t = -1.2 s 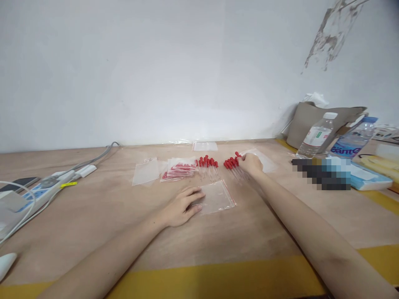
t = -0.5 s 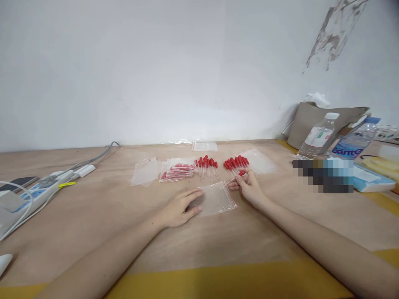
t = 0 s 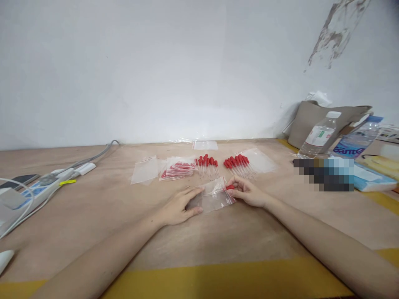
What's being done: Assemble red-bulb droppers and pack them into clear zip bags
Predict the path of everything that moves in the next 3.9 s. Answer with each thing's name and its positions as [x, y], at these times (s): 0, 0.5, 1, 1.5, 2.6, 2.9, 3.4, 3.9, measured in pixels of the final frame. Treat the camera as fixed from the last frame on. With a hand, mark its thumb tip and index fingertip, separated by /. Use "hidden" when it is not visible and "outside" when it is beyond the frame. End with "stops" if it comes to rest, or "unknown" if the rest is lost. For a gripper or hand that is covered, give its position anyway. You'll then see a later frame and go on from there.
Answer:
red-bulb dropper: [224, 190] [217, 199] stops
red-bulb dropper: hidden hidden [217, 169] [218, 165] [228, 188] [220, 196] [216, 198] [216, 198]
left hand: [202, 210]/[207, 190] [201, 208]/[206, 195] [201, 208]/[199, 202] [201, 208]/[202, 202] [201, 208]/[205, 193] [201, 208]/[205, 192] [201, 207]/[198, 203] [201, 208]/[207, 198]
right hand: [229, 192]/[230, 188] [228, 196]/[221, 197] [221, 169]/[223, 169] [217, 166]/[218, 162] [234, 182]/[235, 180] [229, 197]/[227, 192] [228, 172]/[229, 173] [213, 164]/[212, 165]

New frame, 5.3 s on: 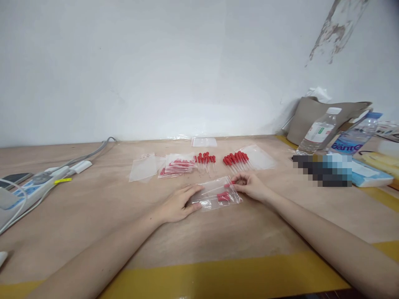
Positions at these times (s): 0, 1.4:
red-bulb dropper: [214, 164] [219, 158]
left hand: [201, 205]/[206, 187] [201, 206]/[208, 196]
right hand: [230, 188]/[233, 183] [217, 155]/[217, 157]

